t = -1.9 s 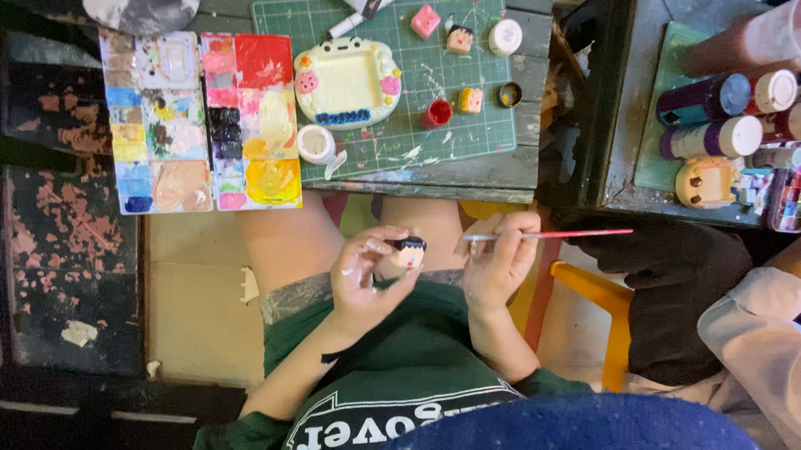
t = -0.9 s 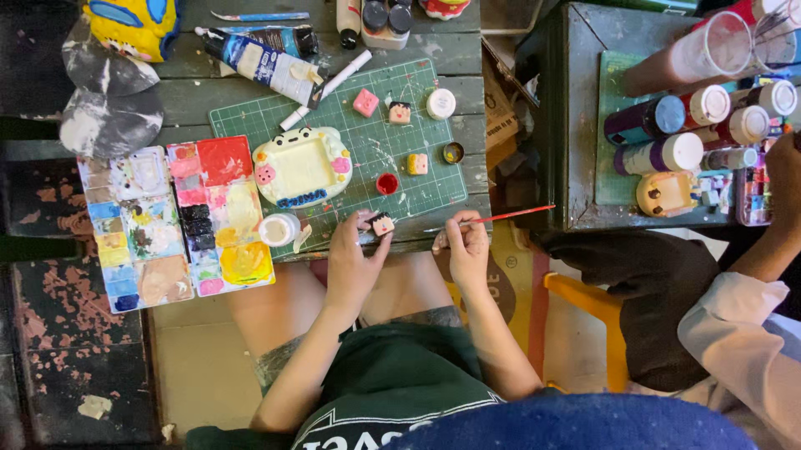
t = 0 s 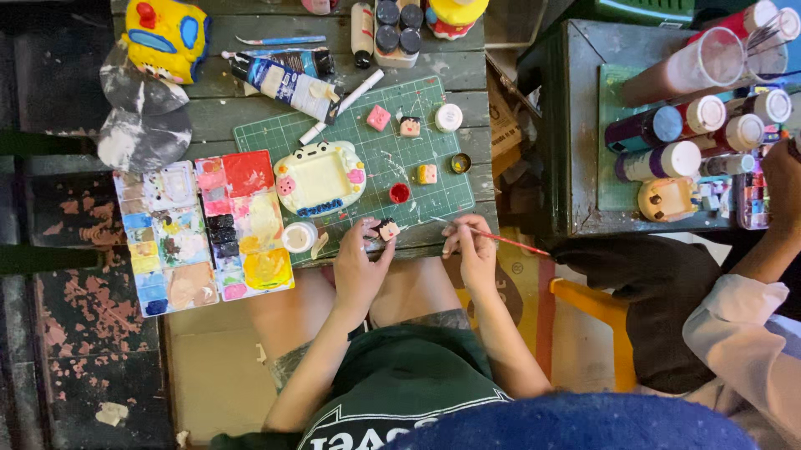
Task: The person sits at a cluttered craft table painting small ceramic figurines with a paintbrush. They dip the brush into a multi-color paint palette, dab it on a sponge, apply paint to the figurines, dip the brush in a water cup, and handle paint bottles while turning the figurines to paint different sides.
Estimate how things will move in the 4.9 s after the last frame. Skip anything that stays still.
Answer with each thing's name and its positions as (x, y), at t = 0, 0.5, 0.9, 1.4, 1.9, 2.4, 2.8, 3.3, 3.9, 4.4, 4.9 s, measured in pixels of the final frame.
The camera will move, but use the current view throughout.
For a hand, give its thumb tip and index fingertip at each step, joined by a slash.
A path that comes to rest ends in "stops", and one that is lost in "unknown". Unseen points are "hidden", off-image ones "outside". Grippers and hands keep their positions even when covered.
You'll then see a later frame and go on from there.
red-handled paintbrush: (492, 236) (486, 221) (519, 212) (513, 84) outside outside outside hidden hidden hidden hidden
small white paint bottle: (299, 238) (299, 238) (299, 238) (307, 240) (228, 275) (228, 274) (253, 266) (326, 269) (368, 298) (390, 290) (399, 302)
white bottle cap: (448, 117) (448, 117) (448, 117) (448, 117) (451, 118) (454, 119) (456, 119) (448, 121) (394, 291) (412, 284) (423, 291)
left hand: (392, 240)/(372, 219) (395, 242)/(363, 215) (306, 255)/(281, 252) (332, 236)/(301, 219) (269, 264)/(233, 252) (268, 272)/(235, 259) (281, 272)/(247, 249) (337, 277)/(319, 252) (374, 298)/(380, 286) (397, 294)/(402, 281) (391, 280)/(413, 291)
right hand: (462, 227)/(459, 224) (453, 221)/(452, 220) (494, 201)/(489, 199) (472, 67)/(469, 67) outside outside (457, 132)/(456, 105) (444, 130)/(450, 107) (408, 308)/(395, 278) (415, 300)/(405, 267) (424, 315)/(414, 279)

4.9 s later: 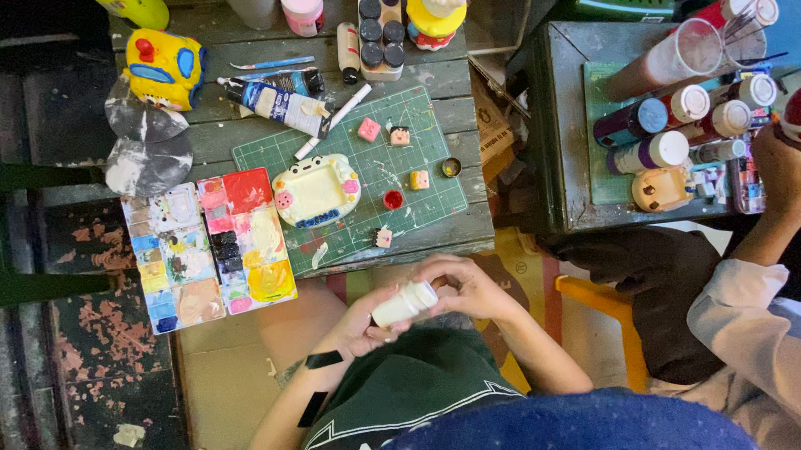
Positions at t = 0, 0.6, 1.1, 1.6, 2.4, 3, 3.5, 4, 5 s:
small white paint bottle: (400, 306) (411, 300) (415, 297) (426, 290) (412, 274) (424, 291) (413, 279) (231, 140) (226, 123)
white bottle cap: (424, 294) (430, 291) (435, 283) (440, 276) (438, 279) (436, 282) (326, 206) (224, 135) (215, 114)
small black-haired cube figurine: (399, 136) (399, 136) (399, 136) (399, 136) (399, 136) (399, 136) (399, 136) (399, 136) (408, 172)
left hand: (393, 286)/(415, 295) (408, 280)/(429, 295) (434, 308)/(416, 279) (426, 278)/(437, 282) (420, 289)/(414, 257) (428, 272)/(437, 282) (425, 289)/(411, 255) (257, 142)/(216, 124) (248, 178)/(196, 162)
right hand: (426, 317)/(414, 282) (443, 307)/(429, 296) (430, 272)/(422, 273) (444, 266)/(413, 256) (432, 245)/(410, 241) (438, 266)/(414, 256) (429, 243)/(413, 255) (366, 91)/(348, 86) (412, 185)/(418, 148)

